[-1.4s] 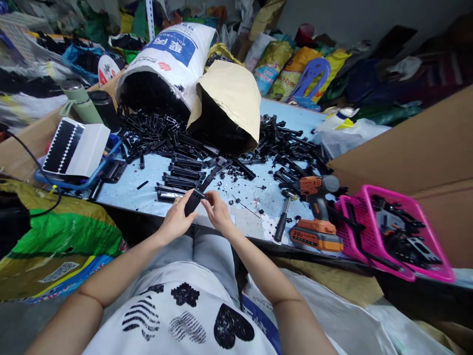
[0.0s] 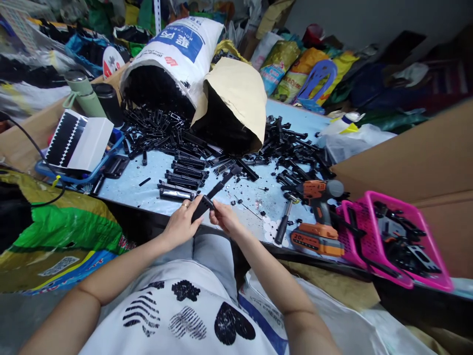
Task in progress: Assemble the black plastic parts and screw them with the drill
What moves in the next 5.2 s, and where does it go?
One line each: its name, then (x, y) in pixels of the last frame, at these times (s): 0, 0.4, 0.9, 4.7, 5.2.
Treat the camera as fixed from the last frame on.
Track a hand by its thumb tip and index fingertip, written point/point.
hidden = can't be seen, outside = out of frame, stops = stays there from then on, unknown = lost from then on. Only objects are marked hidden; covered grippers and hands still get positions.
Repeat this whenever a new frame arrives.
black plastic folding stand: (204, 204) (205, 225) (207, 280) hidden hidden
green and yellow woven sack: (52, 232) (52, 232) (52, 232) (64, 233) (50, 237)
left hand: (201, 217)/(202, 197) (196, 221)/(188, 225) (182, 281)/(181, 260) unknown
right hand: (216, 200)/(212, 212) (216, 233)/(229, 223) (231, 270)/(224, 265) (61, 186)/(78, 196) (152, 204)/(161, 213)

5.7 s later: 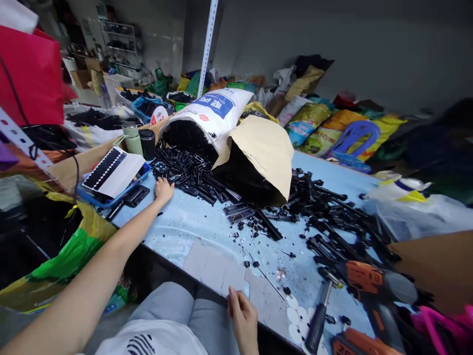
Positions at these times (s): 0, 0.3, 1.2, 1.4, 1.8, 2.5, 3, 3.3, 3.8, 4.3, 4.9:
black plastic stand base: hidden hidden (224, 252) (225, 277) (238, 237) (217, 249) (217, 251) (216, 250) (218, 258) (208, 255) (200, 256)
slotted black plastic strip: hidden hidden (195, 244) (188, 238) (195, 242) (206, 247) (213, 247) (214, 246) hidden hidden hidden
long black plastic arm: hidden hidden hidden hidden hidden hidden hidden hidden hidden (297, 221) (226, 281)
left hand: (174, 184)/(166, 181) (186, 195)/(185, 191) (195, 249)/(196, 241) (193, 245)/(190, 236) (203, 249)/(199, 238) (207, 252)/(212, 240) (211, 248)/(217, 236) (212, 243)/(219, 236) (206, 258)/(216, 249) (203, 257)/(211, 254) (221, 289)/(221, 262)
right hand: (229, 288)/(230, 308) (221, 202)/(221, 199) (220, 252)/(224, 248) (229, 285)/(235, 272) (236, 249)/(239, 239) (216, 256)/(214, 237) (214, 256)/(218, 235) (213, 254)/(220, 236) (276, 212)/(278, 216) (291, 221)/(286, 217) (230, 286)/(236, 283)

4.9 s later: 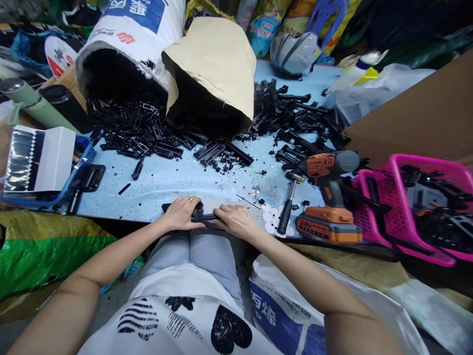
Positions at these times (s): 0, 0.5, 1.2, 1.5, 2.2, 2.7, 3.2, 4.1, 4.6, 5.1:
black plastic stand base: (182, 208) (184, 210) (200, 209) (200, 209) (200, 209) (200, 209) (201, 209) (189, 207) (203, 211) (198, 207)
long black plastic arm: (209, 217) (210, 217) (229, 223) (229, 223) (229, 223) (229, 223) (229, 223) (229, 223) (229, 223) (225, 210)
left hand: (205, 225)/(201, 205) (207, 226)/(201, 211) (210, 171)/(214, 171) (173, 184)/(176, 181) (178, 199)/(183, 200) (180, 202)/(185, 197) (182, 202)/(185, 195) (190, 217)/(185, 221) (203, 222)/(199, 206) (210, 219)/(207, 205)
right hand: (212, 219)/(218, 215) (216, 220)/(221, 214) (241, 171)/(238, 167) (237, 163)/(238, 162) unknown

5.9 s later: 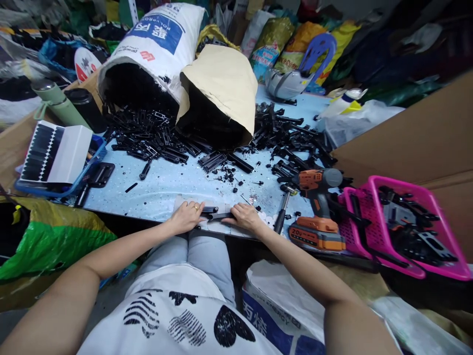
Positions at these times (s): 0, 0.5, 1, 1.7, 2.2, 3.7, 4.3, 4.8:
black plastic stand base: (202, 210) (198, 211) (215, 276) (189, 174) stops
long black plastic arm: (224, 216) (218, 219) (236, 285) hidden hidden hidden hidden hidden
black plastic stand base: hidden hidden hidden (214, 166) (203, 209) (204, 203) (199, 206) (194, 207)
slotted black plastic strip: (145, 171) (145, 171) (145, 171) (145, 167) (180, 200) (194, 210) (194, 219) hidden
long black plastic arm: hidden hidden hidden hidden hidden hidden (277, 158) (213, 217)
left hand: (205, 220)/(206, 205) (199, 199)/(193, 205) (188, 267)/(215, 259) (144, 171)/(139, 171) (184, 203)/(189, 198) (191, 201)/(187, 188) (200, 207)/(202, 194) (205, 203)/(207, 193)
right hand: (223, 220)/(229, 211) (217, 221)/(229, 217) (223, 253)/(197, 234) (215, 171)/(214, 161) (204, 212)/(202, 200) (216, 184)/(215, 173) (272, 159)/(276, 154) (218, 221)/(213, 213)

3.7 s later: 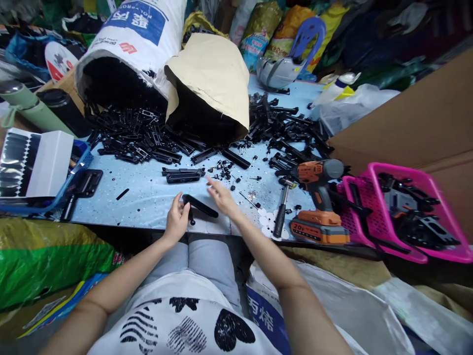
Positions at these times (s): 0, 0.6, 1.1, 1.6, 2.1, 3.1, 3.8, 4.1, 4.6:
black plastic stand base: (200, 206) (195, 210) (189, 213) (190, 210) (188, 212) (202, 212) (198, 211) (199, 211) (200, 214)
slotted black plastic strip: (190, 215) (190, 225) hidden hidden hidden (191, 221) (188, 219) (189, 219) hidden
long black plastic arm: hidden (273, 151) (212, 218) (212, 227) (211, 221) (225, 221) stops
left hand: (187, 205)/(181, 191) (197, 210)/(198, 197) (201, 207)/(203, 196) (208, 214)/(209, 205) (208, 227)/(205, 209) (207, 186)/(205, 186) (186, 202)/(183, 198) (186, 204)/(181, 198) (212, 226)/(210, 212)
right hand: (211, 185)/(209, 173) (268, 153)/(272, 147) (217, 226)/(210, 216) (218, 233)/(222, 225) (217, 224)/(221, 221) (239, 179)/(237, 175) (219, 211)/(216, 212) (217, 213)/(212, 210) (218, 226)/(213, 213)

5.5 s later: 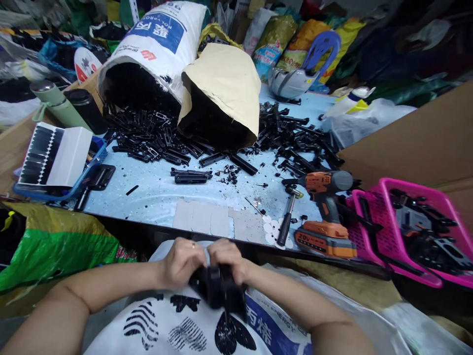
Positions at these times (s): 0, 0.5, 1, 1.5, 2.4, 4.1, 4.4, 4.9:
black plastic stand base: (214, 286) (200, 200) (192, 182) stops
black plastic stand base: (243, 164) (243, 164) (207, 209) (212, 211) (207, 209) (198, 214) stops
slotted black plastic strip: hidden hidden hidden (167, 180) (202, 203) (190, 224) (190, 224) hidden
bunch of black plastic arms: hidden hidden hidden hidden hidden (270, 150) (268, 172) (274, 187)
left hand: (198, 254)/(205, 269) (214, 210)/(207, 189) (169, 162)/(173, 158) (171, 181)/(170, 174) (199, 201)/(204, 189) (186, 211)/(180, 196) (189, 211)/(184, 197) (201, 217)/(205, 209)
right hand: (242, 280)/(217, 265) (225, 176)/(229, 163) (220, 203)/(213, 201) (205, 205)/(213, 191) (206, 209)/(206, 190) (257, 144)/(265, 138) (260, 163)/(265, 151) (272, 177)/(282, 175)

